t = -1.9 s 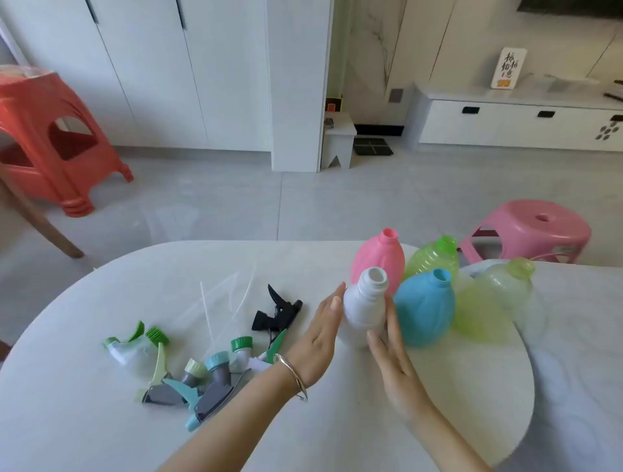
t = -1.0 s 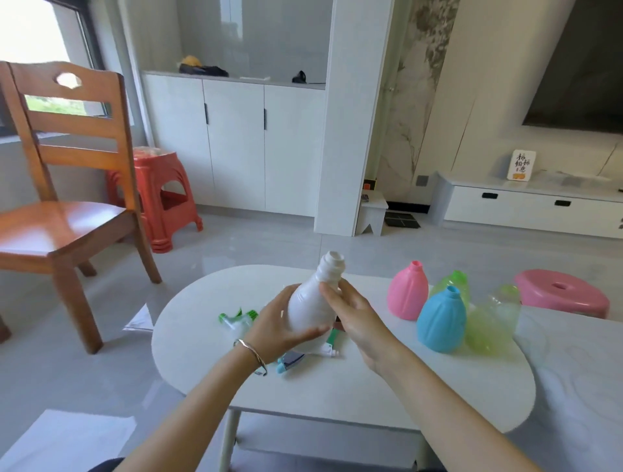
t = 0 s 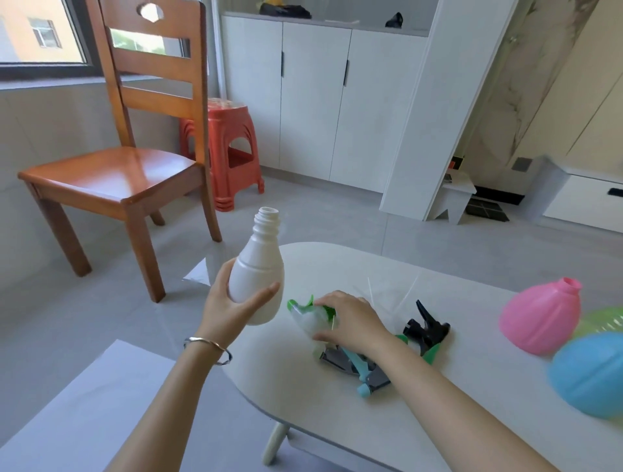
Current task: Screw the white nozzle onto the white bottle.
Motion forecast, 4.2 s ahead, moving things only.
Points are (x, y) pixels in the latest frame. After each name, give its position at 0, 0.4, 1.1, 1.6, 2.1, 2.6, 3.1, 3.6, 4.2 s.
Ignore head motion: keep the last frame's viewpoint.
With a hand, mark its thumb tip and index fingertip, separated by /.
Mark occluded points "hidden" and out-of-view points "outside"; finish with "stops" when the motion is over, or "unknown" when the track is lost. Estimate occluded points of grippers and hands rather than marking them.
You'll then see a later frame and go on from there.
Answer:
white plastic bottle: (257, 272) (261, 259) (386, 277) (430, 300) (453, 305) (448, 297) (455, 312) (456, 301) (451, 303)
translucent white nozzle with bright green collar: (311, 317) (329, 249) outside (568, 261) (585, 272) (609, 287) (610, 289) (606, 290) (577, 284)
left hand: (276, 288)/(255, 257) (281, 275)/(257, 241) (399, 307)/(370, 262) (437, 338)/(412, 274) (460, 331)/(410, 250) (439, 288)/(425, 286) (423, 279)/(431, 294) (455, 316)/(421, 268) (437, 298)/(417, 273)
right hand: (309, 332)/(311, 301) (319, 267)/(330, 247) outside (584, 262)/(553, 240) (550, 294)/(525, 276) (541, 291)/(580, 281) (549, 293)/(578, 284) (545, 289)/(572, 280) (531, 282)/(522, 281)

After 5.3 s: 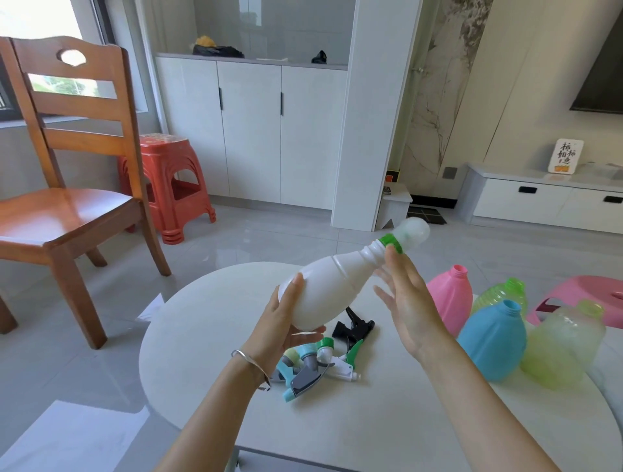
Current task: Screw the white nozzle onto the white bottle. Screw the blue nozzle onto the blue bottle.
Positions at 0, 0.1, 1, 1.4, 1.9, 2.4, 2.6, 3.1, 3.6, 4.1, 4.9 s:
white plastic bottle: (326, 285) (308, 278) (208, 264) (204, 271) stops
translucent white nozzle with bright green collar: (408, 235) (376, 218) (220, 206) (205, 215) (206, 216) (197, 215) stops
blue plastic bottle: (493, 341) (493, 341) (493, 341) (493, 341) (493, 341) (493, 341) (493, 341) (493, 341) (477, 342) (419, 354) (231, 303)
left hand: (303, 274)/(310, 280) (286, 272)/(294, 275) (178, 289)/(173, 279) (186, 297)/(172, 285) (185, 298)/(170, 286) (217, 284)/(210, 276) (281, 288)/(273, 278) (404, 313)/(390, 289) (407, 325)/(397, 300) (423, 386)/(402, 319) (248, 333)/(229, 279)
right hand: (386, 253)/(372, 244) (352, 264)/(348, 255) (194, 272)/(214, 246) (188, 283)/(211, 254) (185, 281)/(214, 255) (244, 265)/(261, 245) (321, 283)/(333, 256) (476, 316)/(510, 283) (466, 340)/(499, 309) (410, 353)/(431, 321) (300, 397)/(288, 351)

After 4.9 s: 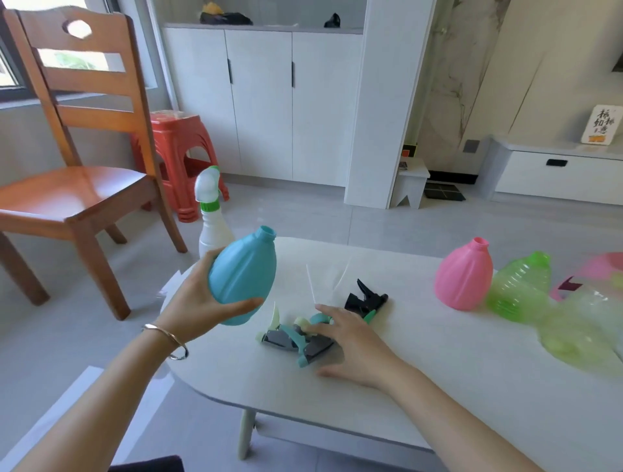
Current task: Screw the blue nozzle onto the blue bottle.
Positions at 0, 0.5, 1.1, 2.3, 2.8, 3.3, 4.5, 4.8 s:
blue plastic bottle: (243, 274) (239, 273) (267, 279) (310, 288) (319, 284) (326, 263) (321, 275) (311, 258)
blue and grey spray nozzle: (313, 342) (334, 288) (424, 240) (391, 261) (395, 257) (400, 255) (391, 246) (382, 231)
left hand: (260, 302)/(240, 250) (256, 302)/(233, 249) (279, 312)/(257, 254) (304, 263)/(299, 261) (296, 264)/(300, 248) (304, 257)/(305, 241) (300, 253)/(311, 262) (298, 241)/(289, 235)
right hand: (313, 365)/(300, 321) (321, 295)/(323, 284) (405, 243)/(404, 237) (362, 281)/(362, 267) (372, 268)/(372, 263) (380, 259)/(374, 258) (371, 255)/(363, 250) (364, 239)/(357, 239)

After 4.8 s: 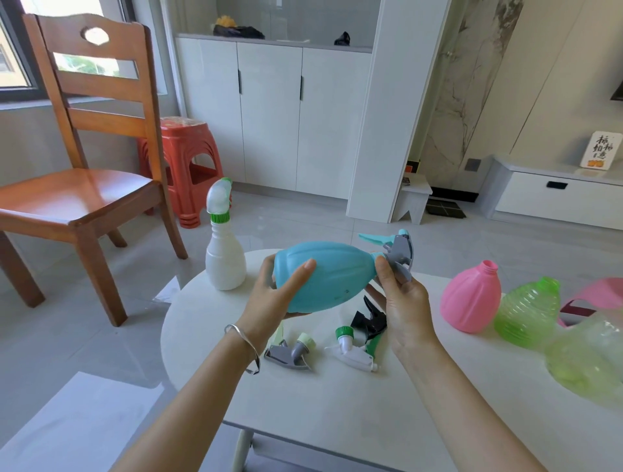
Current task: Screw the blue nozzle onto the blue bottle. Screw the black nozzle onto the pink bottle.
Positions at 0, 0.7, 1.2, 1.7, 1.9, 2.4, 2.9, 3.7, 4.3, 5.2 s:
blue plastic bottle: (324, 276) (271, 244) (262, 271) stops
blue and grey spray nozzle: (397, 253) (314, 197) (265, 219) stops
pink plastic bottle: (471, 298) (471, 298) (471, 298) (471, 298) (471, 298) (471, 298) (471, 298) (418, 293) (312, 274) (328, 277)
black spray nozzle: (370, 320) (370, 320) (370, 320) (370, 320) (370, 320) (370, 320) (370, 320) (370, 320) (372, 319) (436, 305)
left hand: (313, 260)/(302, 252) (218, 235)/(237, 249) (185, 252)/(185, 258) (205, 259)/(199, 258) (200, 253)/(198, 257) (299, 271)/(298, 275) (410, 309)/(404, 300) (429, 333)/(397, 277) (335, 305)/(308, 254) (353, 310)/(323, 258)
right hand: (378, 259)/(370, 259) (260, 248)/(282, 218) (248, 280)/(265, 246) (255, 278)/(269, 243) (256, 278)/(272, 242) (374, 289)/(385, 257) (466, 289)/(510, 261) (422, 282)/(440, 262) (366, 327)/(367, 308) (433, 287)/(433, 301)

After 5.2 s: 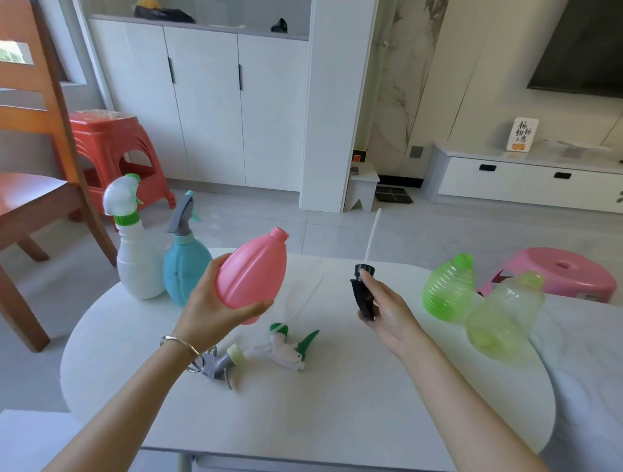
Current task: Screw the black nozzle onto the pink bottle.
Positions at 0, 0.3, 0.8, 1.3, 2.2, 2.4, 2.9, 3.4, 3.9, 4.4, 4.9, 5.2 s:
pink plastic bottle: (252, 273) (272, 273) (287, 283) (279, 287) (310, 314) (298, 300) (296, 296) (301, 287) (272, 284) (162, 278) (88, 305) (90, 315)
black spray nozzle: (363, 291) (368, 290) (408, 283) (420, 287) (391, 280) (380, 271) (370, 263) (376, 250) (354, 242) (229, 205) (103, 236) (92, 246)
left hand: (269, 307)/(240, 254) (294, 304)/(261, 254) (303, 320)/(278, 262) (292, 327)/(268, 266) (306, 341)/(296, 270) (286, 285)/(281, 280) (278, 279)/(282, 283) (282, 288)/(281, 268) (270, 304)/(247, 260) (106, 258)/(160, 269) (103, 338)/(60, 274) (100, 342)/(70, 292)
right hand: (357, 273)/(358, 287) (373, 289)/(396, 272) (407, 275)/(405, 272) (423, 270)/(411, 268) (363, 298)/(371, 277) (350, 301)/(356, 280) (347, 277)/(348, 274) (355, 267)/(350, 257) (329, 261)/(328, 252) (149, 290)/(174, 231) (40, 309)/(81, 259) (49, 309)/(80, 272)

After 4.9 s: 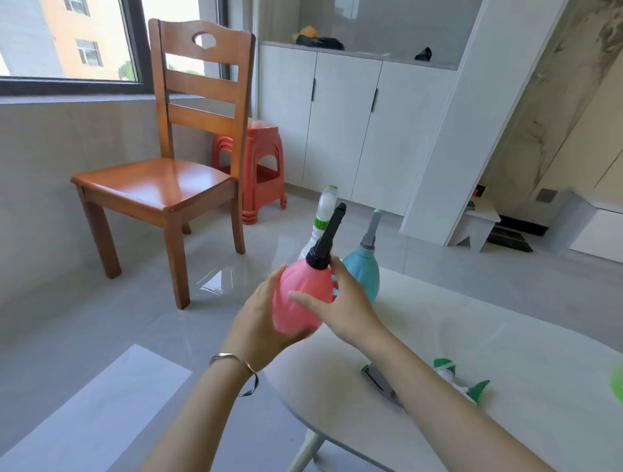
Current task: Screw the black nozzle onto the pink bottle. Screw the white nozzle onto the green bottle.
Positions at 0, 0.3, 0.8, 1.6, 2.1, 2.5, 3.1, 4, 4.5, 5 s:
pink plastic bottle: (302, 295) (288, 301) stops
black spray nozzle: (326, 238) (302, 243) stops
ribbed green bottle: (617, 382) (617, 382) (617, 382) (617, 382) (617, 382) (617, 382) (606, 377) (399, 300) (421, 309) (442, 322)
white nozzle with dark green trigger: (458, 381) (458, 381) (458, 381) (458, 381) (458, 381) (458, 381) (458, 381) (455, 388) (546, 347) outside
left hand: (317, 329)/(288, 263) (300, 329)/(277, 278) (301, 329)/(282, 279) (430, 335)/(409, 270) (543, 371)/(512, 309) (567, 378)/(541, 320) (546, 370)/(516, 315) (451, 349)/(419, 294) (477, 361)/(440, 302) (500, 374)/(460, 310)
right hand: (288, 292)/(309, 255) (276, 291)/(292, 263) (282, 298)/(295, 265) (461, 322)/(465, 296) outside outside (619, 364)/outside (459, 413)/(462, 377) (554, 364)/(559, 354) outside

